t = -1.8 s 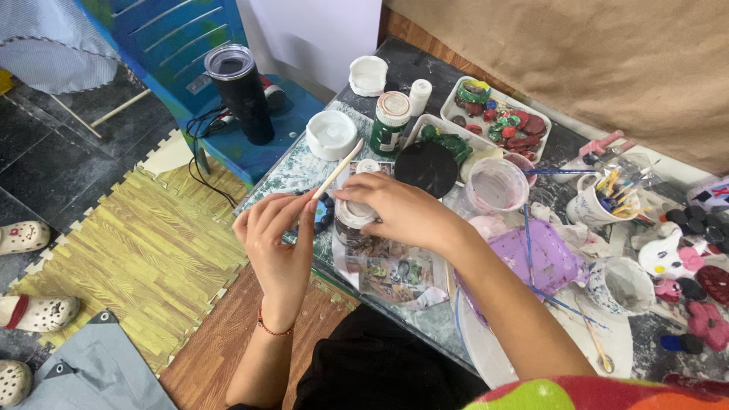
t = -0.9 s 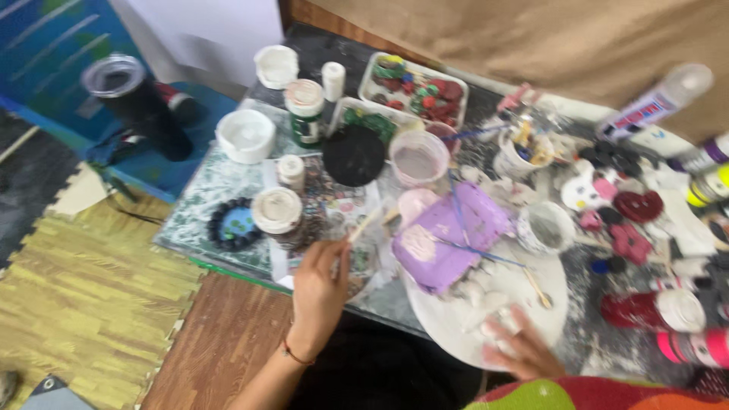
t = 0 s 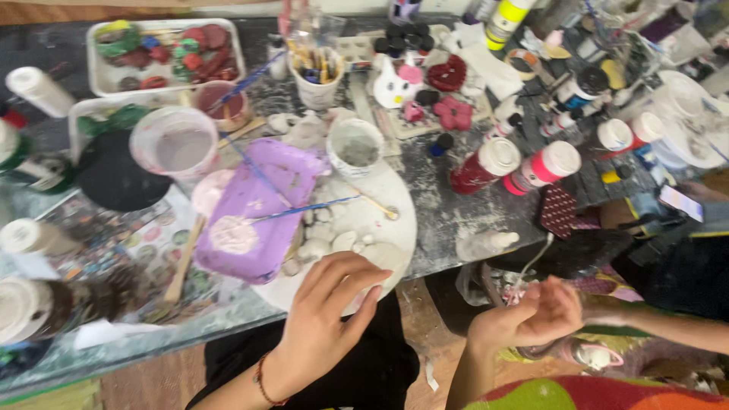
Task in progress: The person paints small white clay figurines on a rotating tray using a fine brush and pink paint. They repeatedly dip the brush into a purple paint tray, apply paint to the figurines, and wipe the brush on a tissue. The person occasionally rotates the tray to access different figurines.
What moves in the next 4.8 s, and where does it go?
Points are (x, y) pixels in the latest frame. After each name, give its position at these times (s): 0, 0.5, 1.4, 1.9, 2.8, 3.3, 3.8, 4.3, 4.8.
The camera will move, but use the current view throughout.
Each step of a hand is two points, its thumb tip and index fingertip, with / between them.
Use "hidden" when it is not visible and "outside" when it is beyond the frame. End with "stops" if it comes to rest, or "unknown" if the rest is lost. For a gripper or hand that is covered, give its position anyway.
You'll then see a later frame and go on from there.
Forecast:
thin blue paintbrush: (260, 173) (260, 173) (260, 173) (260, 173) (269, 107) (359, 129) (489, 255) (200, 124) (428, 201)
left hand: (376, 294)/(382, 273) (393, 287)/(391, 274) (263, 265)/(263, 253) (192, 274)/(185, 264) (193, 271)/(188, 258) (251, 284)/(261, 249) (381, 274)/(383, 227) (162, 327)/(163, 259) (261, 259)/(282, 214)
right hand: (542, 286)/(558, 288) (526, 283)/(541, 287) (414, 234)/(427, 219) (344, 192)/(359, 169) (261, 138)/(276, 133) (327, 143)/(333, 130) (458, 243)/(469, 237) (188, 162)/(188, 154) (447, 202)/(451, 198)

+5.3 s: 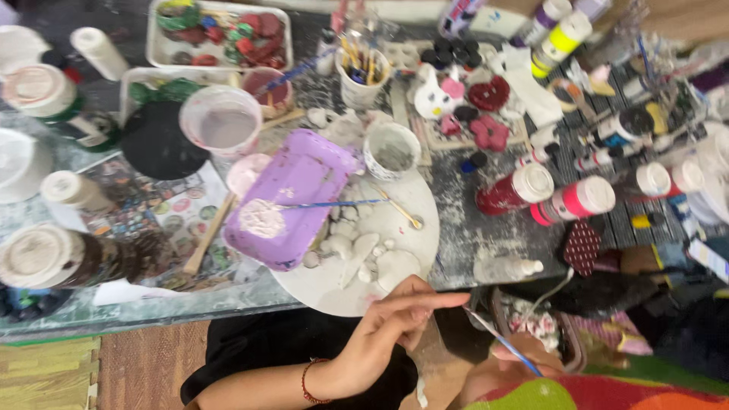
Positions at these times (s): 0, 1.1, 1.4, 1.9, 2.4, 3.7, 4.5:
thin blue paintbrush: (505, 342) (442, 342) (448, 340) (443, 333) (441, 332) (446, 319) (421, 309)
left hand: (422, 308)/(458, 302) (353, 298)/(363, 295) (358, 303)/(367, 298) (361, 307)/(368, 298) (358, 305)/(367, 298) (358, 302)/(369, 297) (351, 127)/(354, 121)
right hand: (520, 325)/(525, 324) (425, 329)/(432, 323) (431, 327)/(432, 321) (427, 320)/(428, 314) (424, 311)/(417, 312) (428, 305)/(430, 300) (397, 298)/(406, 299)

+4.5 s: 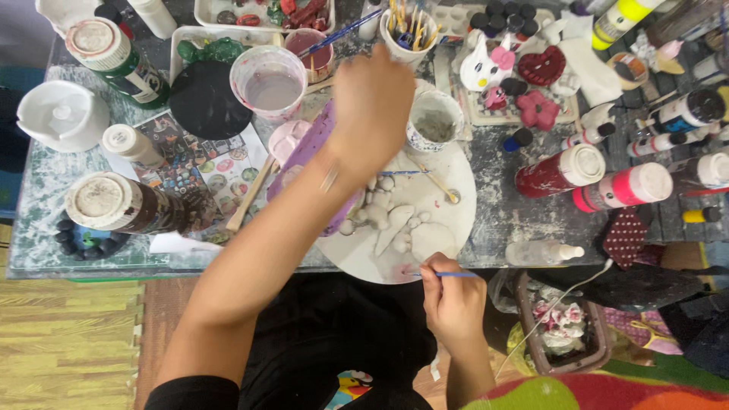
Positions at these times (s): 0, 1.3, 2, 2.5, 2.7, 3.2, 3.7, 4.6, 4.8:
thin blue paintbrush: (447, 274) (464, 282) (470, 304) (477, 299) (482, 295) (480, 305) (473, 307) (478, 307) (479, 312)
crumpled white tissue: hidden (397, 271) (372, 272) (391, 265) (396, 264) (395, 260) (397, 259) (399, 262) (407, 262)
left hand: (385, 90)/(389, 84) (393, 279)/(411, 255) (365, 280)/(363, 261) (387, 271)/(387, 256) (391, 273)/(397, 253) (388, 268)/(395, 247) (389, 266)/(397, 247) (394, 267)/(401, 250) (400, 273)/(408, 251)
right hand: (422, 264)/(431, 265) (443, 271)/(446, 269) (452, 291)/(451, 286) (463, 292)/(467, 288) (475, 287)/(473, 287) (467, 293)/(472, 291) (458, 298)/(465, 295) (463, 295)/(470, 296) (466, 293)/(472, 297)

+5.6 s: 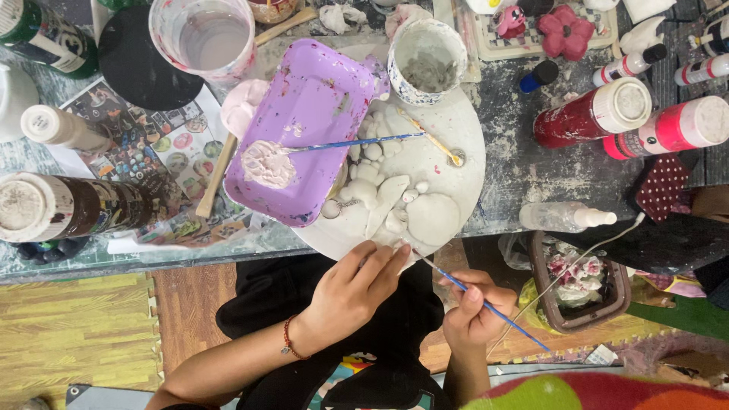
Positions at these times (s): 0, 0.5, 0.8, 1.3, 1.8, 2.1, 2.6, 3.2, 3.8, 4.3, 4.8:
thin blue paintbrush: (483, 302) (491, 299) (484, 298) (484, 301) (475, 298) (471, 296) (493, 306) (446, 287) (424, 296) (481, 300) (517, 290)
crumpled white tissue: (401, 257) (396, 269) (389, 261) (369, 269) (386, 279) (400, 284) (435, 306) (418, 260) (395, 280) (417, 329) (391, 297)
left hand: (387, 277)/(402, 248) (387, 285)/(406, 262) (381, 271)/(394, 246) (371, 267)/(370, 257) (387, 279)/(385, 266) (402, 286)/(400, 266) (395, 292)/(390, 270) (368, 275)/(365, 269) (367, 277)/(364, 268) (408, 320)/(415, 260) (381, 303)/(395, 295)
right hand: (471, 293)/(477, 289) (483, 290)/(488, 287) (475, 289)/(481, 286) (477, 292)/(482, 290) (475, 328)/(456, 299) (418, 288)/(452, 304) (449, 289)/(481, 302) (412, 261)/(430, 292) (389, 290)/(417, 315) (443, 303)/(469, 312) (545, 323)/(527, 297)

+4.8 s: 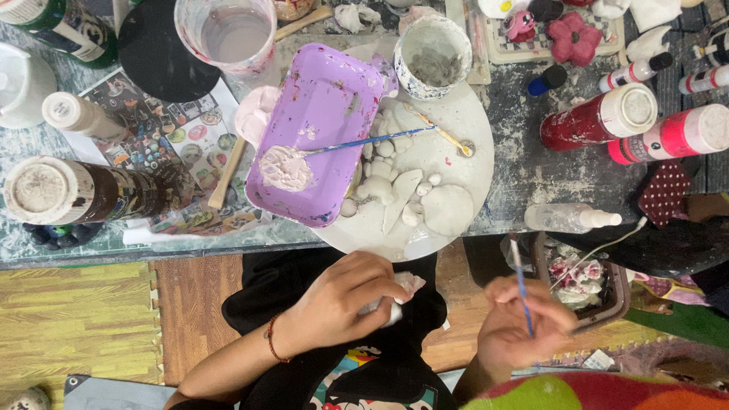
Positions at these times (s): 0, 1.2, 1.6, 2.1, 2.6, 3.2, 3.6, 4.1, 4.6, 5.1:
thin blue paintbrush: (523, 290) (490, 308) (494, 321) (487, 326) (494, 327) (490, 309) (493, 311) (450, 288) (472, 299) (515, 306)
crumpled white tissue: (399, 294) (413, 312) (414, 308) (418, 322) (408, 319) (405, 310) (402, 323) (400, 331) stops
left hand: (389, 300)/(402, 292) (404, 278)/(421, 250) (401, 274)/(417, 239) (404, 299)/(410, 232) (401, 291)/(367, 262) (393, 282)/(352, 264) (397, 282)/(358, 257) (403, 282)/(369, 262) (401, 286)/(396, 244) (414, 279)/(408, 225)
right hand: (550, 324)/(532, 298) (486, 303)/(497, 295) (485, 314)/(505, 309) (480, 325)/(501, 315) (490, 321)/(493, 312) (509, 310)/(505, 303) (507, 317)/(510, 304) (471, 275)/(458, 281) (496, 279)/(478, 270) (496, 296)/(474, 285)

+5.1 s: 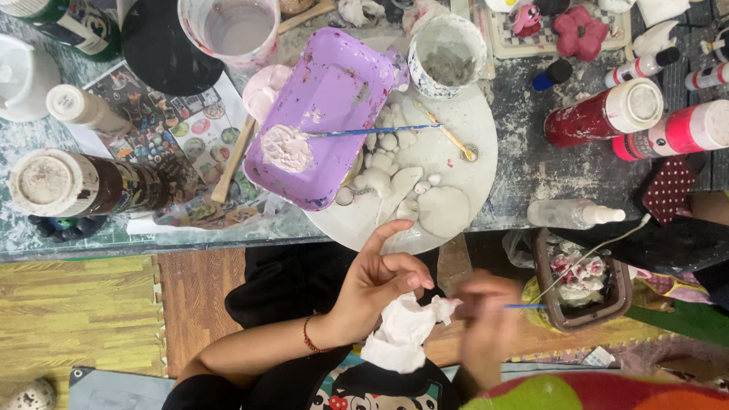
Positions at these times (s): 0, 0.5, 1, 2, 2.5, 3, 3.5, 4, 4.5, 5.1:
thin blue paintbrush: (518, 305) (505, 304) (524, 309) (559, 281) (577, 266) (472, 296) (480, 297) (482, 300) (496, 309) (513, 322)
crumpled white tissue: (406, 330) (439, 318) (450, 311) (434, 298) (405, 284) (412, 302) (411, 304) (420, 311) (392, 293) (398, 289)
small clear spray bottle: (574, 213) (574, 213) (574, 213) (586, 235) (527, 303) (471, 279) (475, 276) (478, 280) (554, 226) (553, 222)
left hand: (417, 277)/(411, 224) (423, 291)/(426, 230) (433, 317)/(440, 262) (434, 288)/(453, 283) (405, 261)/(425, 258) (422, 274)/(433, 267) (422, 275)/(431, 274) (436, 312)/(437, 293) (409, 296)/(406, 281) (412, 286)/(410, 275)
right hand: (499, 295)/(476, 284) (456, 306)/(467, 290) (477, 295)/(486, 281) (575, 223)/(655, 232) (545, 310)/(548, 248) (449, 279)/(468, 250) (451, 272)/(475, 247) (455, 278)/(475, 251) (536, 217)/(600, 213) (549, 356)/(502, 304)

